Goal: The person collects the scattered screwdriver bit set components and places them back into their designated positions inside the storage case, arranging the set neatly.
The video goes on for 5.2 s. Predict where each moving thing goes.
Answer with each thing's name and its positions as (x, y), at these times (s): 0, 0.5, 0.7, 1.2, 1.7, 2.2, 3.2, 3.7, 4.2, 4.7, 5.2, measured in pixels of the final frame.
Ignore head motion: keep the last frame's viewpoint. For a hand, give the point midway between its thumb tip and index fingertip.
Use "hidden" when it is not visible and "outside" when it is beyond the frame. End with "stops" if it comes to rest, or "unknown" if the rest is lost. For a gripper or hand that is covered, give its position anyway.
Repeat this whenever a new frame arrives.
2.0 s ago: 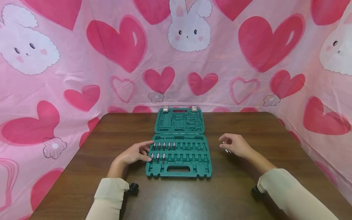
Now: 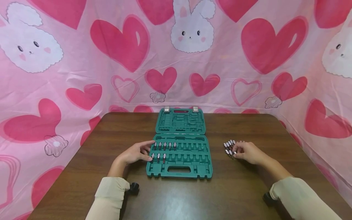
silver socket bit with black tip: (235, 153) (235, 152) (233, 150) (226, 144) (218, 140) (209, 140) (196, 142) (188, 142) (182, 143) (180, 144) (179, 144)
right hand: (235, 156) (236, 154) (235, 152) (227, 146) (218, 142) (209, 142) (195, 143) (187, 144) (181, 145) (178, 144) (178, 145)

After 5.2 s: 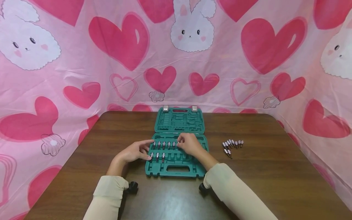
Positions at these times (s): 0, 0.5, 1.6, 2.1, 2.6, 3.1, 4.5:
right hand: (177, 145) (177, 144) (178, 142) (178, 141) (180, 141) (187, 139) (215, 143)

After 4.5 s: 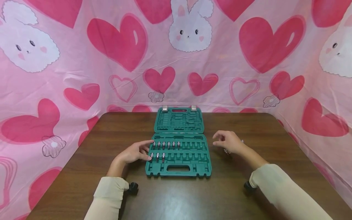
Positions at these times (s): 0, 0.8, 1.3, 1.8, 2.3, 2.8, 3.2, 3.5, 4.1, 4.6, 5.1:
silver socket bit with black tip: (229, 153) (229, 153) (229, 153) (230, 152) (231, 151) (230, 151) (225, 147) (221, 143) (210, 141) (200, 142) (190, 145)
right hand: (214, 142) (225, 151) (228, 153) (230, 154) (232, 155) (231, 154) (225, 149) (221, 145) (209, 143) (199, 144) (189, 147)

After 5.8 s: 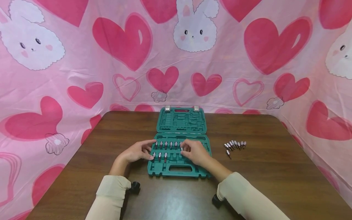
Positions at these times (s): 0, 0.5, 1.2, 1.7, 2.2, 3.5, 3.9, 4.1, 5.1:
silver socket bit with black tip: (182, 150) (177, 151) (173, 152) (171, 154) (171, 156) stops
right hand: (180, 152) (175, 153) (170, 154) (169, 155) (169, 155) (170, 155) (171, 155) (172, 154) (199, 146)

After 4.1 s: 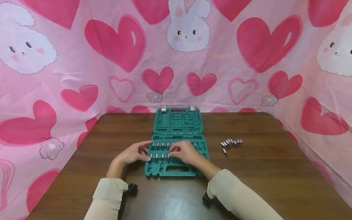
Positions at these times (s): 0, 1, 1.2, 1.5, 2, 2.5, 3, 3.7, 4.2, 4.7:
silver socket bit with black tip: (225, 153) (225, 153) (225, 153) (225, 153) (225, 153) (225, 153) (225, 151) (227, 151) (225, 150) (219, 147)
right hand: (169, 155) (195, 145) (200, 145) (207, 148) (214, 151) (221, 153) (224, 153) (227, 153) (225, 152) (219, 150)

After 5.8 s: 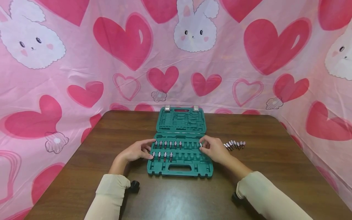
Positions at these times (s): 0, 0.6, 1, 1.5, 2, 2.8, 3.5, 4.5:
silver socket bit with black tip: (201, 145) (194, 147) (189, 149) (183, 151) (178, 152) (177, 156) stops
right hand: (200, 147) (193, 149) (188, 151) (181, 153) (176, 154) (175, 156) (175, 155) (181, 154)

